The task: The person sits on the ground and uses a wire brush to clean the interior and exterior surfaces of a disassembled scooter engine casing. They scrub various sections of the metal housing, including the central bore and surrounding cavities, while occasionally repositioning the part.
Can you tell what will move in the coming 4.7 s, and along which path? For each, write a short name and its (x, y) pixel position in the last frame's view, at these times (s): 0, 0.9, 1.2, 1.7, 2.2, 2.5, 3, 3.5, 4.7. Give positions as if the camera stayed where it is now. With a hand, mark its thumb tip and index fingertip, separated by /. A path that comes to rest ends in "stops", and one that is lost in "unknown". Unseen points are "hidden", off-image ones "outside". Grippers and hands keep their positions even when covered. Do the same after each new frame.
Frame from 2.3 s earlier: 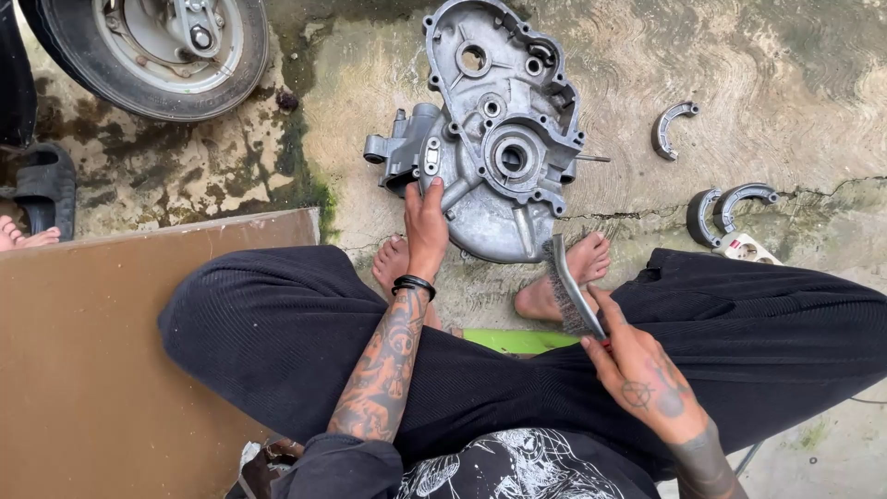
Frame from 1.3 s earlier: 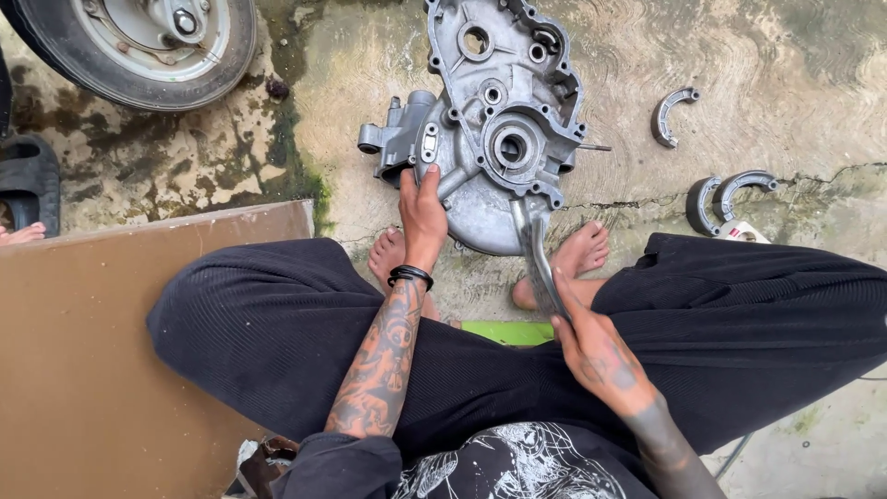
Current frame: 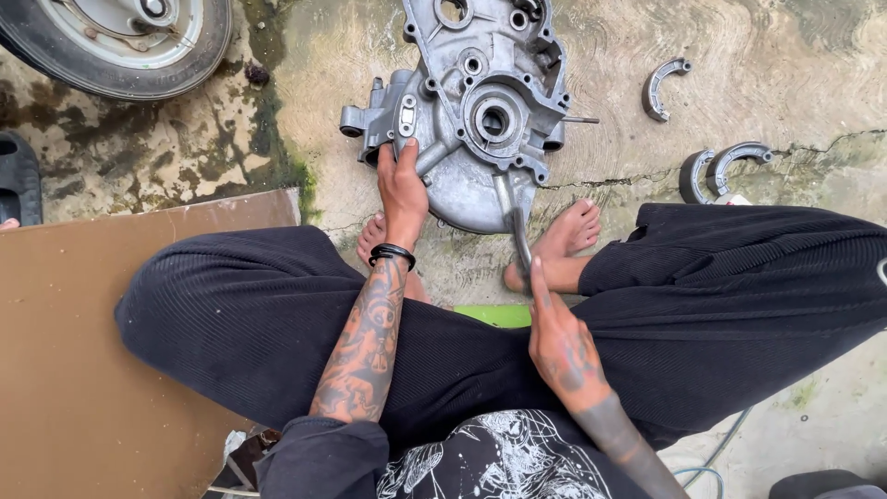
wire brush with red handle: (527, 266) (535, 251) (533, 258) (529, 245) (527, 249) (530, 258) (526, 241) (531, 266) (609, 285)
silver engine casing half with round bores: (478, 104) (479, 109) (480, 111) (479, 110) (477, 114) (478, 115) (477, 117) (473, 112) (482, 124)
left hand: (415, 138)/(412, 140) (416, 136)/(403, 134) (414, 132)/(398, 131) (417, 129)/(399, 128) (415, 133)/(407, 133) (415, 130)/(402, 132) (415, 131)/(402, 133) (411, 128)/(400, 131) (408, 144)/(414, 143)
right hand: (535, 308)/(532, 260) (538, 276)/(531, 233) (540, 288)/(532, 239) (537, 280)/(529, 232) (533, 284)/(527, 240) (540, 294)/(534, 246) (535, 276)/(528, 228) (543, 299)/(534, 250) (617, 336)/(615, 276)

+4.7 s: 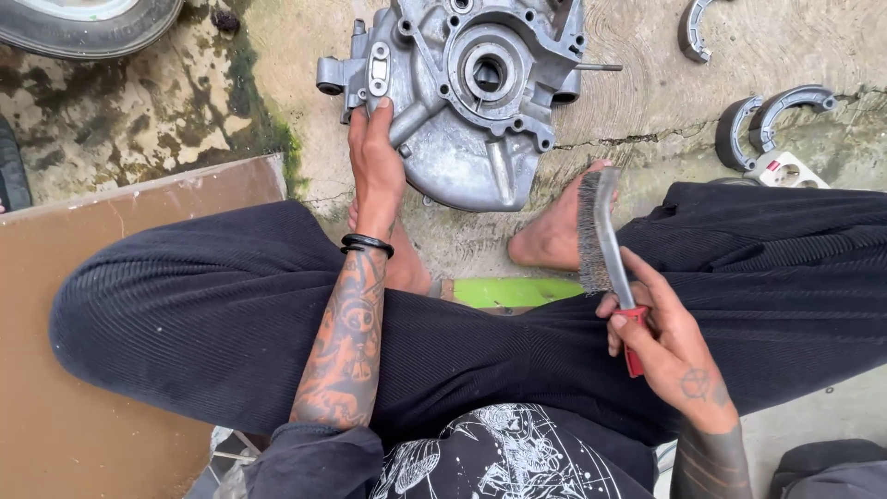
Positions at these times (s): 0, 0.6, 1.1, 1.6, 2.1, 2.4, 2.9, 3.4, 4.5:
wire brush with red handle: (613, 263) (548, 213) (576, 252) (533, 209) (577, 194) (761, 64) (705, 73) (698, 77) (664, 108)
silver engine casing half with round bores: (467, 75) (472, 62) (467, 60) (462, 60) (457, 55) (464, 55) (466, 60) (466, 60) (464, 113)
left hand: (379, 107)/(391, 102) (398, 85)/(373, 95) (389, 98)/(393, 106) (388, 100)/(391, 110) (376, 115)/(383, 108) (380, 116)/(392, 121) (392, 118)/(394, 129) (387, 114)/(375, 120) (393, 89)/outside
right hand: (618, 322)/(620, 253) (560, 230)/(550, 223) (601, 288)/(589, 265) (551, 255)/(543, 230) (596, 230)/(583, 184) (760, 90)/(769, 54) (712, 93)/(713, 72) (706, 95)/(710, 73) (698, 154)/(691, 107)

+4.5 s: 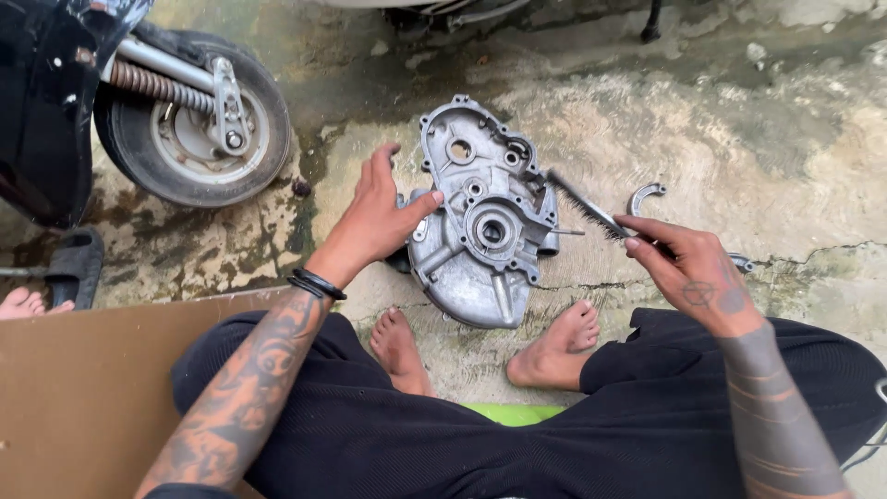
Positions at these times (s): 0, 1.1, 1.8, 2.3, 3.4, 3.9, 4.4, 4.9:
wire brush with red handle: (607, 219) (520, 213) (556, 183) (541, 165) (506, 181) (514, 177) (537, 157) (511, 168)
left hand: (435, 197)/(393, 147) (447, 267)/(439, 181) (445, 265)/(435, 179) (444, 255)/(424, 169) stops
right hand: (633, 246)/(624, 219) (542, 222)/(531, 213) (577, 191)/(569, 182) (561, 188)/(552, 166) (523, 187)/(520, 184) (530, 182)/(527, 178) (557, 164)/(551, 160) (535, 169)/(532, 169)

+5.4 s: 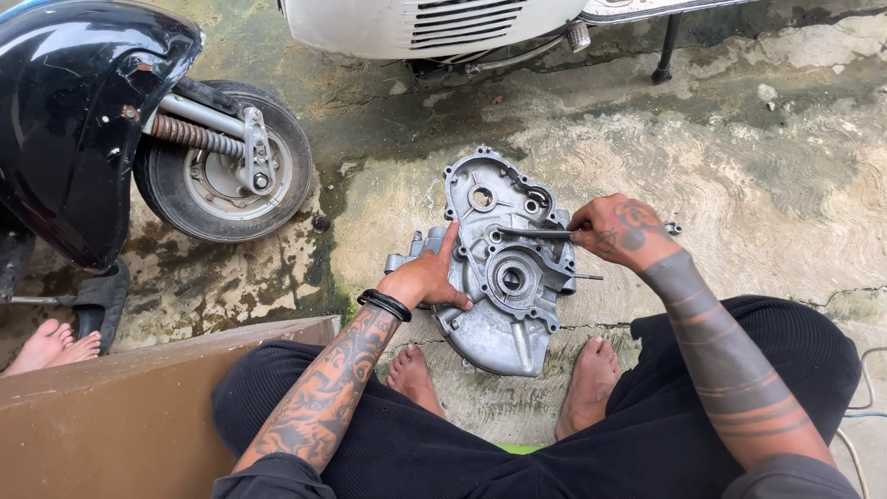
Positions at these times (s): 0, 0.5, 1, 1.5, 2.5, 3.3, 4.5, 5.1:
wire brush with red handle: (552, 234) (551, 222) (538, 220) (558, 215) (548, 213) (543, 220) (534, 225) (531, 222)
right hand: (579, 234)/(573, 234) (575, 229)/(571, 227) (558, 224)/(553, 219) (575, 222)/(574, 220) (569, 214)/(569, 217) (564, 223)/(563, 224) (552, 229)/(551, 231) (547, 227)/(548, 230)

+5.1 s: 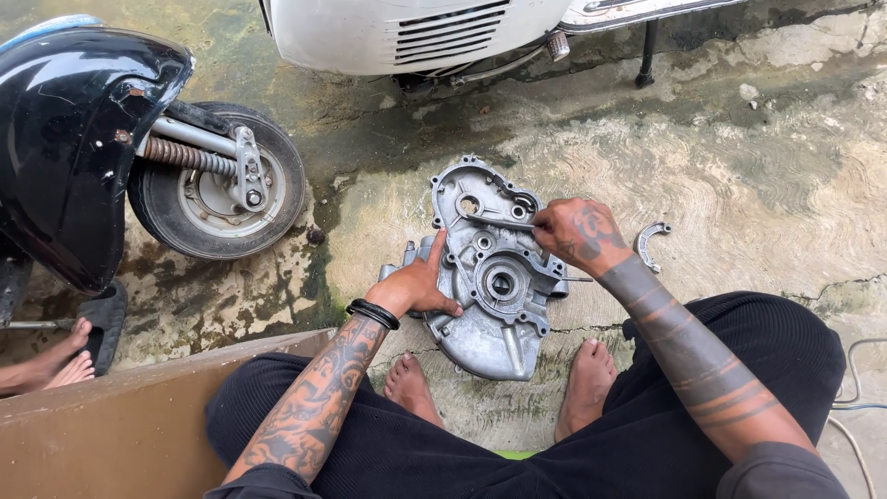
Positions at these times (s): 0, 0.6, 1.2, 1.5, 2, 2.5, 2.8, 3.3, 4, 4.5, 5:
wire brush with red handle: (520, 225) (526, 225) (530, 225) (530, 231) (550, 224) (556, 226) (557, 233) (566, 234) (562, 225) (555, 220) (541, 219)
right hand: (535, 229)/(538, 232) (541, 227)/(544, 232) (548, 228)/(548, 229) (549, 231)/(547, 232) (569, 224)/(565, 223) (574, 224)/(569, 224) (575, 232)/(569, 232) (585, 231)/(583, 231) (581, 226)/(577, 226) (570, 221)/(566, 223) (555, 219)/(555, 221)

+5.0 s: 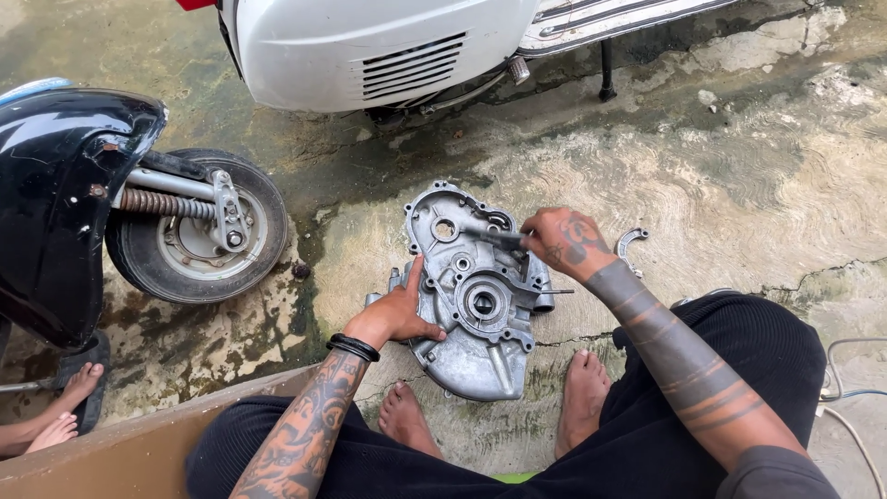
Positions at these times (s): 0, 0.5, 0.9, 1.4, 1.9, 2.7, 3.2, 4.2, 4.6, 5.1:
wire brush with red handle: (510, 240) (500, 243) (487, 247) (538, 227) (523, 201) (504, 182) (517, 174) (592, 170) (598, 182) (612, 192)
silver engine casing half with round bores: (468, 291) (468, 292) (465, 290) (464, 293) (462, 292) (462, 296) (456, 300) (456, 265) (398, 239) (353, 248)
left hand: (446, 336)/(417, 257) (445, 338)/(416, 258) (443, 335)/(413, 258) (440, 344)/(417, 258) (450, 296)/(410, 249) (439, 292)/(415, 293) (438, 287)/(420, 311) (419, 315)/(379, 295) (370, 303)/(328, 283) (349, 277)/(320, 257)
right hand: (523, 239)/(524, 241) (516, 242)/(513, 244) (501, 254)/(501, 251) (555, 228)/(562, 227) (538, 212)/(537, 205) (522, 196)/(522, 186) (536, 191)/(534, 179) (612, 191)/(604, 178) (615, 199)/(614, 187) (629, 208)/(627, 195)

